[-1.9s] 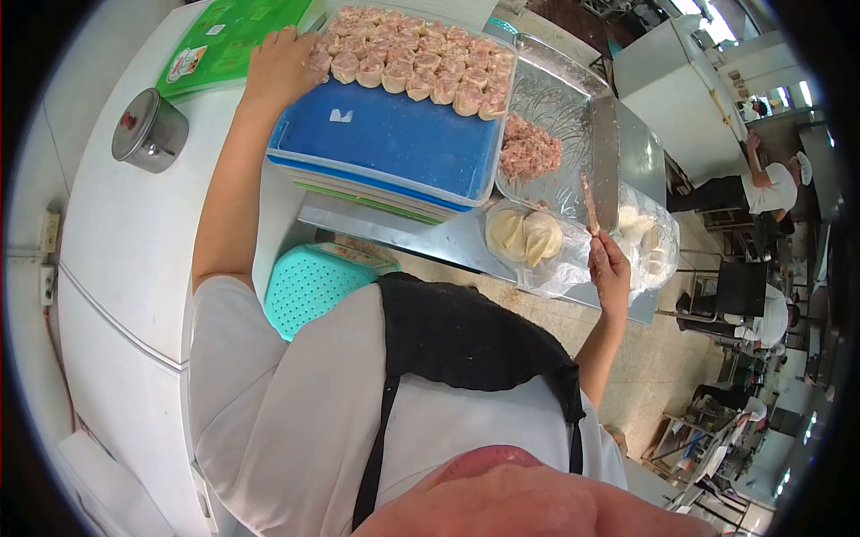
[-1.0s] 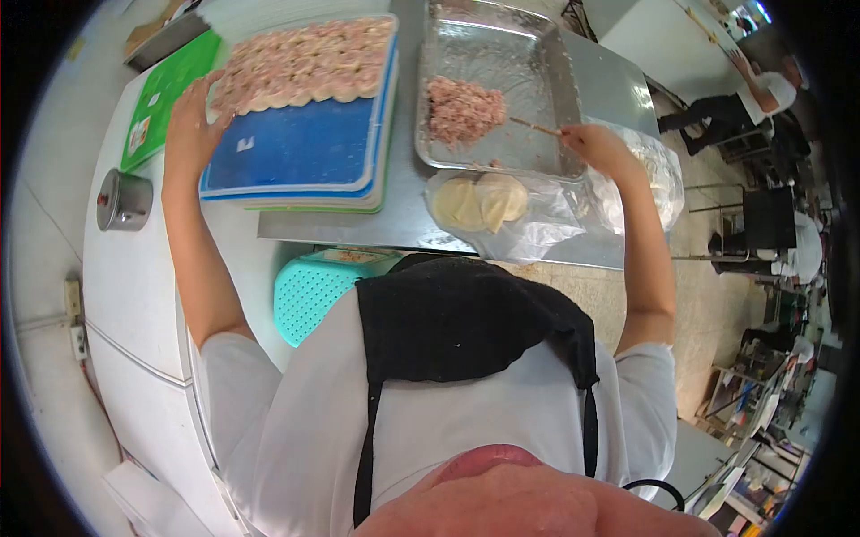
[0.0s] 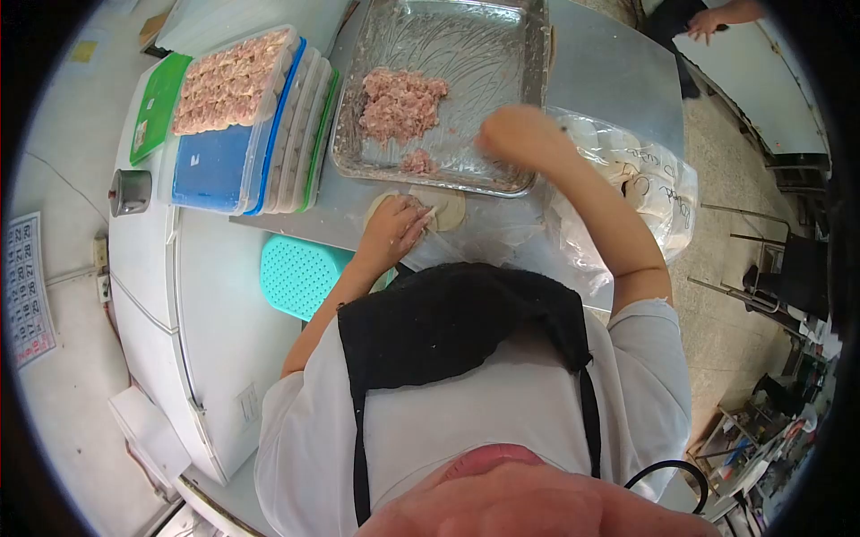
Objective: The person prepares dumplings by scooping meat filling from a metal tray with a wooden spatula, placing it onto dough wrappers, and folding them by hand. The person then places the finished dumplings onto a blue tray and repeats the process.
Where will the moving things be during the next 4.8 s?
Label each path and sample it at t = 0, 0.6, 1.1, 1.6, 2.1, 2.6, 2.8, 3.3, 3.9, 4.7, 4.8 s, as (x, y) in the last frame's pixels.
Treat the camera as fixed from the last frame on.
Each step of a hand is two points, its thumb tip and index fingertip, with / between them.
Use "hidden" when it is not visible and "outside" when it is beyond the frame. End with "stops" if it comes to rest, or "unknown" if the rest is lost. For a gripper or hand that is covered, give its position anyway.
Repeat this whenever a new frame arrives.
wooden spatula: (470, 146) (455, 173) (441, 172) (515, 154) (405, 166) (403, 162) (405, 166) (405, 162) (375, 120) (387, 135) (398, 134)
dough wrapper / dumpling: hidden hidden hidden (371, 200) (421, 234) (324, 208) (325, 180) (322, 140) (356, 119) (366, 134) (374, 137)
left hand: (425, 223)/(426, 207) (396, 221)/(396, 211) (355, 196)/(363, 190) (371, 204)/(365, 189) (412, 227)/(417, 219) (299, 195)/(325, 186) (301, 168)/(318, 156) (280, 131)/(311, 114) (284, 107)/(343, 88) (383, 145)/(391, 111) (389, 148)/(392, 121)
right hand: (489, 138)/(498, 138) (495, 161)/(501, 161) (475, 169)/(489, 168) (521, 155)/(539, 155) (431, 169)/(436, 168) (413, 159)/(430, 161) (415, 162)/(423, 167) (416, 159)/(426, 159) (418, 145)/(419, 127) (438, 144)/(425, 129) (444, 135)/(435, 121)

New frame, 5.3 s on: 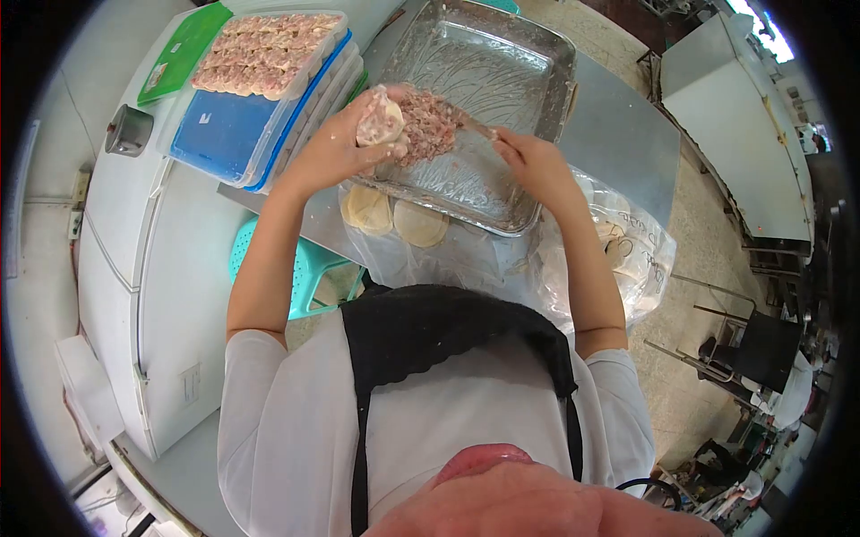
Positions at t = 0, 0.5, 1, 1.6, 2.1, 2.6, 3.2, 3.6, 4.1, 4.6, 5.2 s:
wooden spatula: (474, 126) (358, 151) (218, 145) (380, 166) (418, 208) (414, 193) (453, 147) (445, 158) (430, 182) (423, 187) (415, 186)
dough wrapper / dumpling: (380, 122) (346, 133) (243, 132) (213, 114) (273, 115) stops
left hand: (400, 147)/(394, 107) (354, 158)/(362, 118) (234, 158)/(234, 134) (200, 128)/(198, 92) (258, 123)/(264, 70) (238, 118)/(250, 74) (359, 216)/(372, 200) (417, 237)/(426, 218) (411, 244)/(419, 225) (346, 202)/(348, 195) (335, 185)/(335, 184)
right hand: (501, 142)/(500, 129) (416, 181)/(415, 150) (241, 173)/(242, 142) (375, 207)/(388, 192) (407, 250)/(421, 235) (413, 234)/(427, 220) (466, 159)/(478, 164) (464, 167)/(471, 164) (463, 184)/(474, 183) (447, 192)/(459, 195) (425, 184)/(443, 192)

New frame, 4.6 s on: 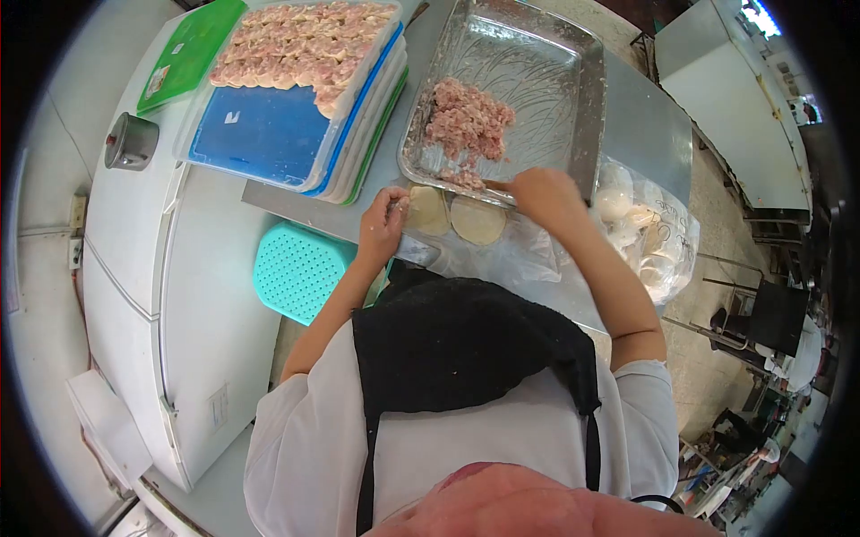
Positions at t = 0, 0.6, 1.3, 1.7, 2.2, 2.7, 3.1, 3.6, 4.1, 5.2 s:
wooden spatula: (492, 184) (479, 183) (536, 166) (517, 194) (481, 155) (487, 154) (551, 162) (529, 138) (536, 153) (434, 111)
dough wrapper / dumpling: (425, 209) (432, 205) (466, 207) (445, 167) (449, 132) (461, 136) (517, 157) (476, 130) (493, 145) (287, 101)
round dough wrapper: hidden hidden (485, 222) (482, 198) (490, 154) (509, 158) (581, 193) (560, 138) (546, 169) (421, 140)
left hand: (409, 202)/(409, 195) (413, 185)/(411, 184) (454, 185)/(470, 169) (429, 153)/(462, 145) (413, 102)/(456, 102) (424, 85)/(462, 96) (535, 153)/(540, 105) (492, 138)/(478, 114) (506, 159)/(508, 140) (307, 135)/(305, 85)
right hand: (518, 189)/(527, 191) (492, 181)/(506, 188) (542, 158)/(525, 171) (498, 201)/(506, 206) (504, 175)/(503, 171) (531, 182)/(536, 169) (595, 190)/(579, 178) (557, 161)/(551, 146) (572, 177)/(555, 159) (463, 145)/(469, 127)

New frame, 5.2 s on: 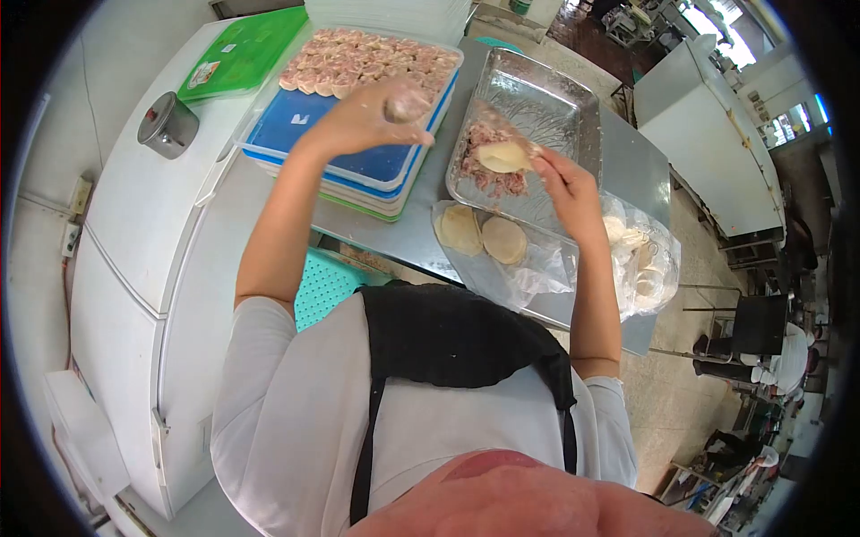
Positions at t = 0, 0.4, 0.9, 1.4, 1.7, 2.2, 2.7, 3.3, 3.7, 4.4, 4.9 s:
wooden spatula: (513, 137) (555, 161) (558, 188) (555, 196) (554, 173) (557, 192) (548, 181) (546, 178) (550, 181) (523, 210) (531, 207)
dough wrapper / dumpling: (406, 105) (376, 112) (391, 115) stops
round dough wrapper: (501, 157) (537, 193) (542, 217) (542, 226) (557, 205) (553, 207) (562, 198) (549, 207) (489, 246) (470, 242) (470, 242)
left hand: (426, 134)/(421, 96) (377, 117)/(376, 70) (378, 108)/(387, 55) (350, 105)/(360, 64) (460, 157)/(481, 116) (540, 189)/(546, 187) (513, 167)/(509, 158) (542, 195)/(539, 182) (492, 234)/(494, 219) (525, 260)/(528, 241) (520, 254)/(527, 237)
right hand: (535, 162)/(535, 151) (557, 194)/(550, 189) (563, 218)/(553, 215) (559, 228)/(552, 223) (567, 209)/(566, 203) (575, 204)/(560, 197) (567, 182)/(564, 187) (574, 186)/(562, 199) (571, 181)/(573, 186) (539, 213)/(542, 214) (552, 212)/(556, 213)

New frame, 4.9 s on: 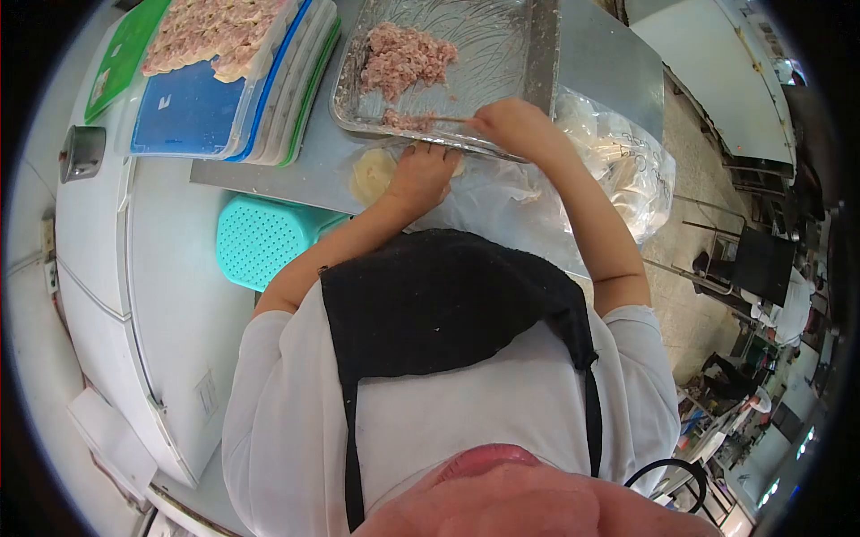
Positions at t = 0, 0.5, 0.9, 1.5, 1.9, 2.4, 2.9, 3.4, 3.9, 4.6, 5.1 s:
wooden spatula: (446, 118) (437, 115) (298, 183) (400, 114) (416, 142) (427, 127) (438, 125) (429, 80) (401, 121) (435, 62) (416, 73)
stack of dough wrappers: (445, 165) (406, 155) (382, 122) (436, 163) hidden hidden hidden hidden hidden hidden hidden
dough wrapper / dumpling: hidden hidden hidden (401, 176) (401, 176) (401, 176) (401, 176) (409, 175) (409, 176) (398, 69) (379, 53)
left hand: (444, 177)/(450, 155) (389, 166)/(396, 138) (312, 74)/(394, 74) (267, 85)/(342, 82) (378, 186)/(380, 166) (399, 187)/(404, 170) (404, 182)/(402, 169) (404, 187)/(405, 171) (392, 168)/(393, 160) (342, 42)/(376, 36) (309, 26)/(383, 18)
right hand: (475, 121)/(485, 121) (427, 156)/(437, 128) (365, 154)/(357, 123) (420, 141)/(426, 121) (427, 170)/(431, 150) (438, 140)/(443, 131) (474, 131)/(480, 134) (450, 93)/(463, 98) (426, 129)/(435, 130) (448, 64)/(428, 80) (467, 99)/(463, 79)

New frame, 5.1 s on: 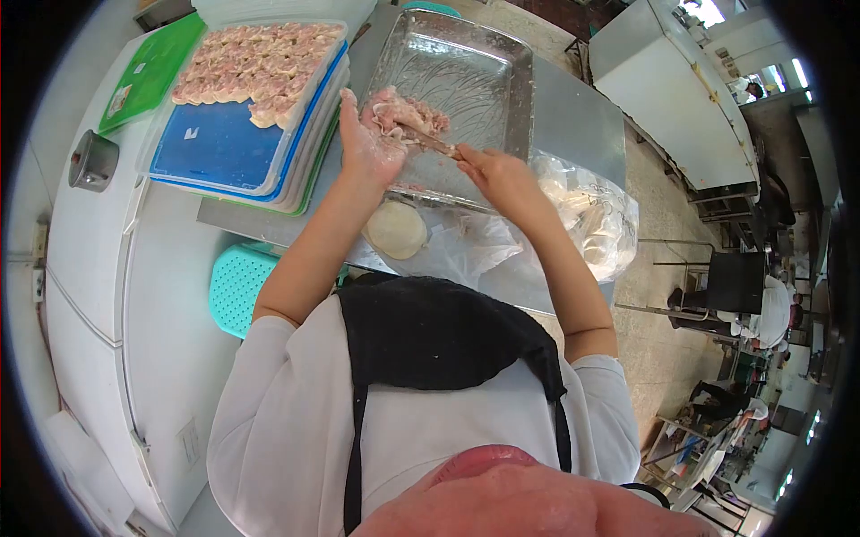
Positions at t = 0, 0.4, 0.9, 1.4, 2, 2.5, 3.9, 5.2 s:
wooden spatula: (427, 140) (485, 121) (467, 137) (467, 134) (462, 125) (458, 140) (456, 158) (235, 144)
dough wrapper / dumpling: (387, 119) (398, 116) (427, 135) (397, 121) (402, 124) (413, 132) (409, 153) (257, 120)
left hand: (345, 89)/(401, 90) (394, 82)/(412, 75) (471, 155)/(482, 118) (440, 137)/(423, 115) (439, 139)/(430, 125) (457, 151)/(456, 122) (446, 183)/(449, 148) (228, 163)/(239, 121)
right hand: (467, 162)/(464, 145) (506, 148)/(498, 130) (511, 162)/(499, 150) (500, 142)/(494, 134) (501, 145)/(495, 130) (507, 150)/(496, 137) (513, 168)/(502, 147) (275, 172)/(282, 151)

